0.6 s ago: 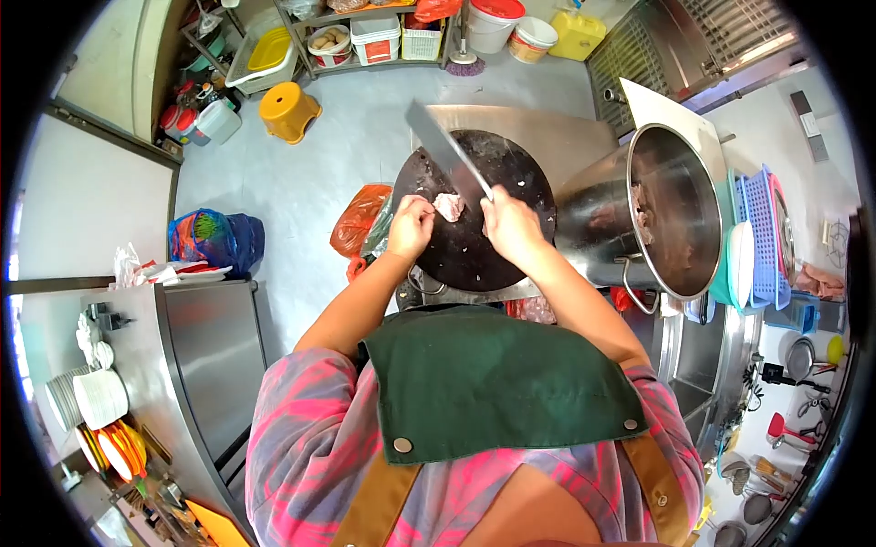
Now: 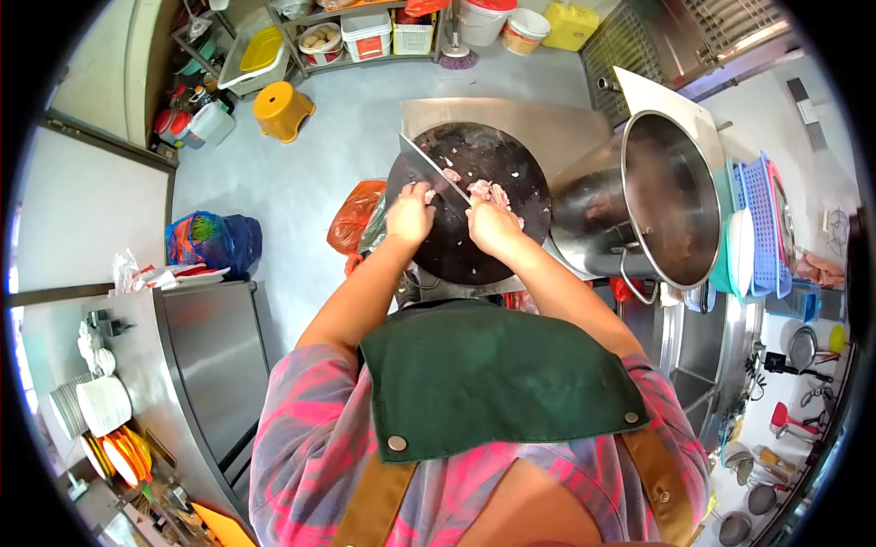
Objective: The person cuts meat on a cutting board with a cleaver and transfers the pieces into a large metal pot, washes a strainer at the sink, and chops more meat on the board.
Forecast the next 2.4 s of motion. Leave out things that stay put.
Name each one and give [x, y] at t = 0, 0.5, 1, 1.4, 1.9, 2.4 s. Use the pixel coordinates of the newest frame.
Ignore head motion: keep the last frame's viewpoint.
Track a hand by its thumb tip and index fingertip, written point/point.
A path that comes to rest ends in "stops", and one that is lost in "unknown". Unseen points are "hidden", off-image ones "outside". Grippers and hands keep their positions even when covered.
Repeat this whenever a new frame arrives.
steel cleaver with wooden handle: [438, 172] [560, 245] [519, 239] [492, 233] [730, 278] [708, 290]
bunch of chopped raw meat pieces: [487, 193] [487, 193] [514, 216] [496, 203] [729, 203] hidden
left hand: [433, 206]/[427, 196] [459, 201]/[453, 169] [514, 237]/[503, 193] [496, 208]/[471, 174] [722, 214]/[706, 149] [659, 248]/[656, 245]
right hand: [470, 212]/[477, 211] [570, 288]/[571, 287] [521, 271]/[519, 274] [496, 262]/[496, 264] [704, 316]/[702, 308] [676, 364]/[688, 344]

